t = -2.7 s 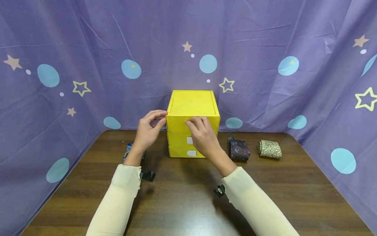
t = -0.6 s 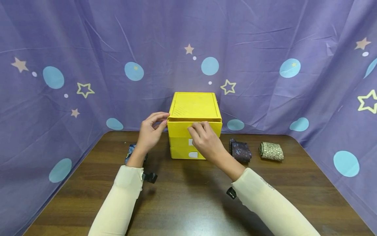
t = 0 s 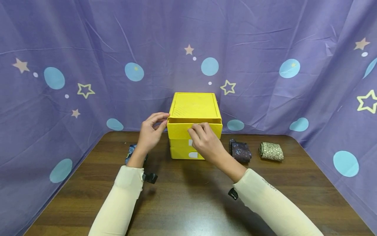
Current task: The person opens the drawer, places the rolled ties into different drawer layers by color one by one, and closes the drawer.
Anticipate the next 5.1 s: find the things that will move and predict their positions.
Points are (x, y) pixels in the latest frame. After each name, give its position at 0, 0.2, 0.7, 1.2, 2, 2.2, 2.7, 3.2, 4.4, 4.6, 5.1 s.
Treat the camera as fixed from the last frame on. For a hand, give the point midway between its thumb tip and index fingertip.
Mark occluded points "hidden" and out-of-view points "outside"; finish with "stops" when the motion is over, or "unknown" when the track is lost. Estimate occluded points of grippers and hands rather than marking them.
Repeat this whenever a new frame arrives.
yellow drawer with white handle: (195, 128) (195, 129) (195, 130) (195, 130) (195, 132) (195, 133) (195, 133) (194, 134) (194, 136) stops
right hand: (189, 133) (189, 134) (189, 135) (189, 136) (189, 139) (189, 139) (187, 141) (186, 143) (186, 147) (186, 149) (185, 152)

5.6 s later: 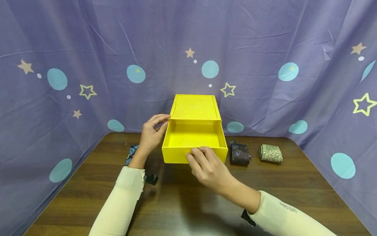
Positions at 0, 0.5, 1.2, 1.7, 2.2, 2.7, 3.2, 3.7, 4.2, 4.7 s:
right hand: (185, 156) (185, 161) (186, 168) (185, 172) (186, 165) (219, 135) (247, 130) (255, 139) (260, 150) (264, 155)

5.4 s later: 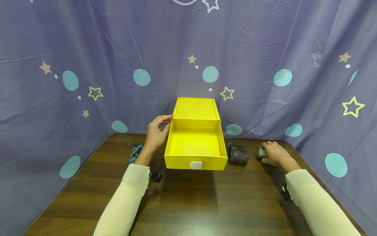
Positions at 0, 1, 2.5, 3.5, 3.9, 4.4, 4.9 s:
green patterned rolled tie: (265, 153) (265, 149) (243, 121) (216, 126) (205, 130) (199, 135) (199, 138)
right hand: (259, 154) (257, 149) (238, 122) (212, 124) (200, 131) (192, 137) (191, 141)

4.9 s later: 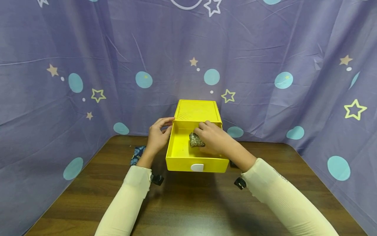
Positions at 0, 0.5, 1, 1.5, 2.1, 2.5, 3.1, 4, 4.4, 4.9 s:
right hand: (192, 142) (189, 144) (191, 143) (186, 144) (182, 157) (181, 166) (183, 171) (187, 167) (186, 164) (185, 162)

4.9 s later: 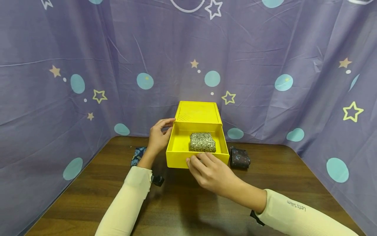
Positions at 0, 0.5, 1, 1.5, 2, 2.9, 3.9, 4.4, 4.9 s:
yellow drawer with white handle: (197, 146) (198, 145) (198, 144) (198, 143) (198, 142) (198, 140) (198, 138) stops
right hand: (186, 162) (186, 160) (187, 159) (187, 156) (188, 155) (188, 151) (187, 147) (187, 144) (187, 142)

